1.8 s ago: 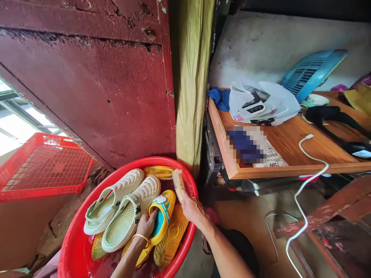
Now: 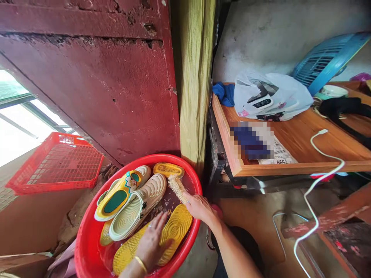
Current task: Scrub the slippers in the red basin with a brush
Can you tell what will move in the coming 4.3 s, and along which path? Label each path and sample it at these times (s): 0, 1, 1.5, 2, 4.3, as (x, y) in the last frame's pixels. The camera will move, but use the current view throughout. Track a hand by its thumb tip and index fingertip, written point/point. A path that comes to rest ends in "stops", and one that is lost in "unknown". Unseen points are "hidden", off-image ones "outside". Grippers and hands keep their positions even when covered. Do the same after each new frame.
wooden scrub brush: (178, 189) (161, 190) (175, 197) (159, 195) (174, 178)
yellow cartoon slipper with teal insole: (173, 231) (151, 208) (146, 214) (145, 208) (131, 193)
left hand: (164, 236)/(164, 214) (155, 215)/(145, 202) (147, 206)/(154, 208) (151, 202)/(155, 200) (112, 199)/(99, 192)
right hand: (188, 203)/(181, 193) (180, 209)/(169, 197) (186, 211)/(177, 205) (174, 211)/(163, 200) (182, 198)/(178, 185)

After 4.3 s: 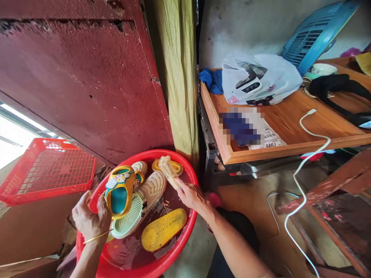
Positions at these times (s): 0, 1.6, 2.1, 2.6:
wooden scrub brush: (169, 172) (124, 220) (157, 187) (147, 186)
right hand: (179, 191)/(174, 179) (162, 218)/(151, 206) (168, 209)/(159, 199) (166, 205)/(158, 195)

